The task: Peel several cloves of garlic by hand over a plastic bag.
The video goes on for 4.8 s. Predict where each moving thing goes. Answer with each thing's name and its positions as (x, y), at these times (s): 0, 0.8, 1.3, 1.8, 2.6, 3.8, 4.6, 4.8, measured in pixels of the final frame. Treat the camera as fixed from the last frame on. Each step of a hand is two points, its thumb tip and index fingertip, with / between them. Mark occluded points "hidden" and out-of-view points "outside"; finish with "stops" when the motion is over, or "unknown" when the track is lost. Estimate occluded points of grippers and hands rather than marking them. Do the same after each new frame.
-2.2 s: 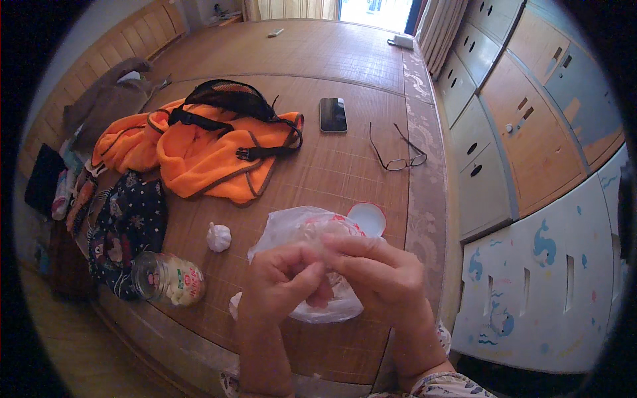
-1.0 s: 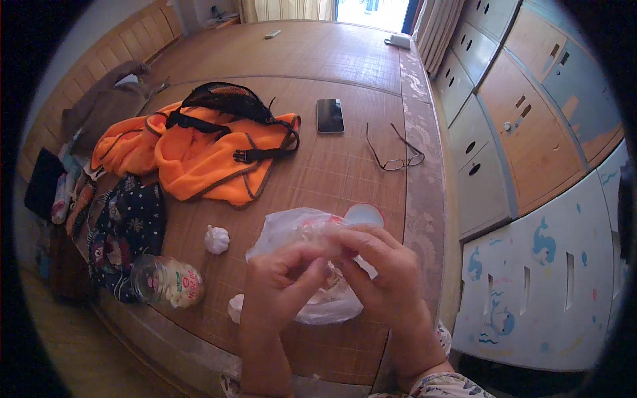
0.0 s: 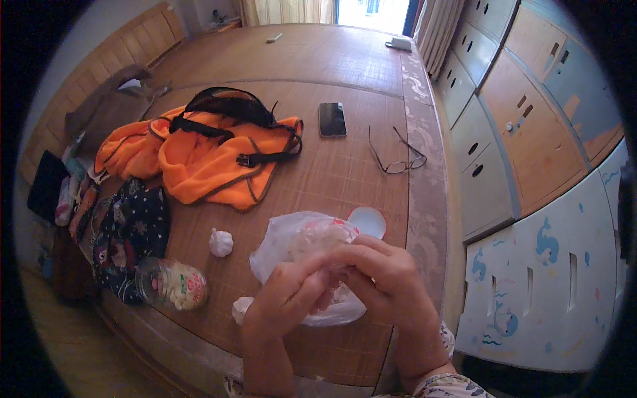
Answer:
garlic clove: (331, 273) (337, 280) (337, 275) (340, 268) (345, 256) (344, 251) (331, 256) (329, 256)
left hand: (320, 275)/(343, 260) (323, 286)/(350, 274) (324, 280)/(351, 275) (324, 270)/(350, 263) (320, 271)/(341, 279) (322, 257)/(325, 250) (323, 262)/(333, 261) (318, 259)/(332, 265)
right hand: (343, 270)/(335, 256) (345, 286)/(330, 267) (347, 283)/(334, 265) (348, 272)/(335, 256) (350, 251)/(336, 245) (355, 250)/(344, 244) (341, 260)/(333, 245) (340, 263)/(330, 244)

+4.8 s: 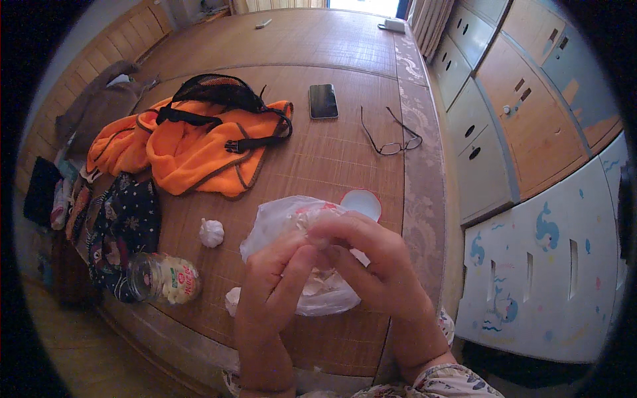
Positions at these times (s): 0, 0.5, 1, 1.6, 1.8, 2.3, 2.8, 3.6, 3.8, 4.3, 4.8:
garlic clove: (318, 244) (311, 252) hidden hidden hidden (314, 251) (312, 250) hidden hidden hidden (310, 258)
left hand: (306, 247)/(323, 253) (305, 251)/(316, 251) (310, 253)/(312, 257) (307, 262)/(310, 274) (308, 259)/(311, 274) (311, 260)/(320, 270) (311, 257)/(324, 262) (310, 253)/(318, 269) (308, 250)/(320, 264) (311, 259)/(320, 262) (299, 263)/(305, 255)
right hand: (331, 251)/(319, 231) (324, 261)/(316, 239) (327, 262)/(313, 241) (327, 274)/(307, 242) (330, 275)/(311, 243) (326, 276)/(311, 241) (327, 271)/(310, 235) (329, 274)/(310, 236) (325, 269)/(309, 234) (327, 271)/(310, 237) (324, 270)/(320, 243)

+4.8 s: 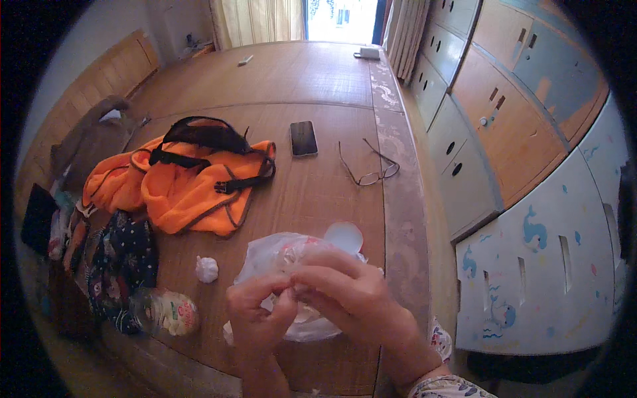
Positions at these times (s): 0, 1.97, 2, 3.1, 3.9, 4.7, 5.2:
garlic clove: (297, 287) (308, 278) (308, 278) (302, 287) (297, 286) (301, 286) (312, 281)
left hand: (288, 292)/(293, 284) (302, 279)/(311, 282) (301, 279)/(310, 282) (296, 288)/(311, 283) (290, 287)/(306, 285) (290, 283)/(301, 289) (285, 293)/(298, 297)
right hand: (309, 296)/(303, 273) (317, 284)/(314, 267) (318, 284)/(315, 268) (320, 300)/(312, 283) (317, 301)/(306, 284) (315, 294)/(306, 273) (319, 286)/(310, 264)

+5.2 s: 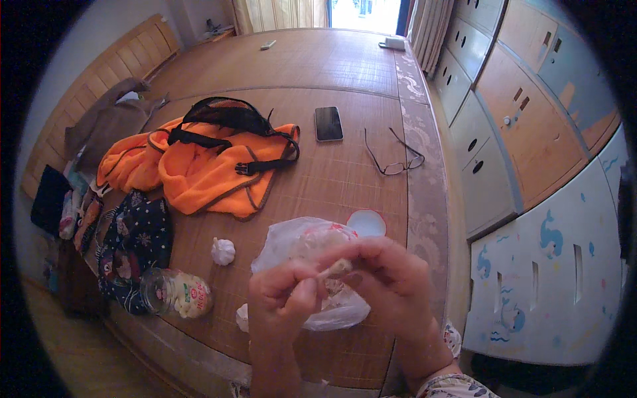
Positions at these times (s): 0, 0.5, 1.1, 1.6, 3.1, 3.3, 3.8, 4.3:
garlic clove: (336, 269) (379, 237) (371, 238) (339, 258) (321, 274) (324, 275) (343, 269) (364, 256)
left hand: (306, 280)/(320, 285) (304, 280)/(317, 289) (316, 264)/(319, 255) (326, 269)/(333, 270) (310, 281)/(323, 282) (311, 285)/(323, 281) (312, 295)/(328, 290) (313, 290)/(327, 289)
right hand: (343, 275)/(336, 251) (379, 244)/(375, 227) (372, 249)/(378, 224) (345, 268)/(347, 244) (334, 282)/(331, 270) (334, 282)/(326, 271) (348, 278)/(342, 256) (377, 256)/(362, 238)

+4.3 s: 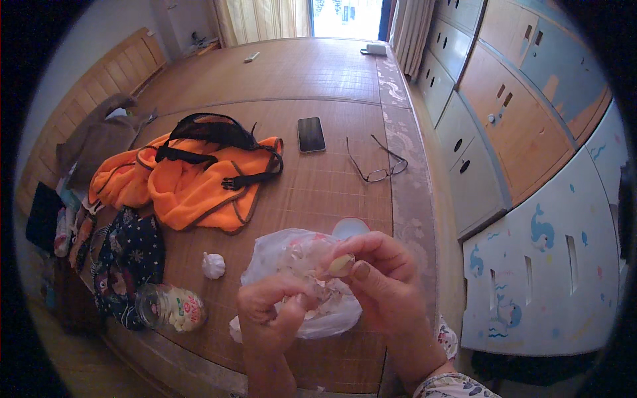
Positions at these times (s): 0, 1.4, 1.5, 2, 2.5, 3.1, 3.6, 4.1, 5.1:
garlic clove: (341, 266) (308, 277) (311, 274) (321, 285) (304, 279) (312, 274) (308, 272) hidden hidden
left hand: (297, 300)/(310, 299) (303, 278)/(300, 268) (303, 280)/(302, 271) (314, 290)/(316, 281) (304, 286)/(306, 277) (303, 275)/(310, 275) (298, 272)/(310, 277) (295, 270)/(310, 267) (289, 271)/(301, 278)
right hand: (354, 265)/(338, 248) (319, 285)/(308, 264) (321, 282)/(313, 265) (328, 285)/(319, 275) (320, 285)/(311, 269) (321, 281)/(307, 251) (323, 282)/(302, 256) (309, 277)/(297, 251) (310, 291)/(296, 264)

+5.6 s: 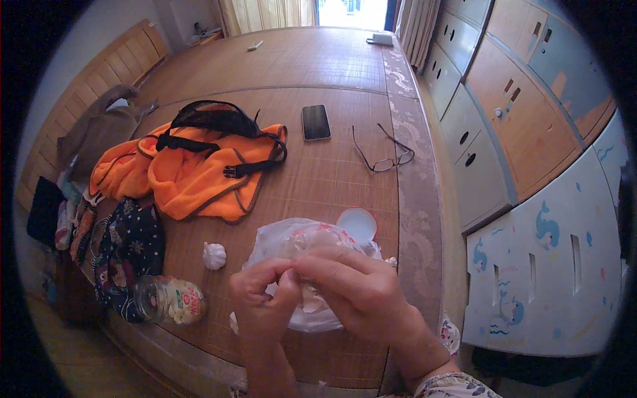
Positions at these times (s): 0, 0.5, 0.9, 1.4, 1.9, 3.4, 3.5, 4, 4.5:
garlic clove: (299, 273) (323, 261) (334, 250) (345, 238) (333, 253) (300, 269) (302, 269) (314, 271) (332, 250)
left hand: (290, 273)/(300, 269) (288, 276)/(300, 281) (293, 281)/(304, 278) (283, 272)/(292, 268) (293, 264)/(298, 252) (291, 268)/(302, 266) (290, 270)/(301, 267) (293, 276)/(301, 272) (283, 271)/(294, 280)
right hand: (318, 284)/(303, 261) (327, 272)/(321, 241) (342, 251)/(322, 235) (362, 240)/(332, 223) (336, 259)/(316, 234) (313, 278)/(302, 251) (316, 277)/(302, 252) (314, 277)/(306, 256) (340, 248)/(319, 234)

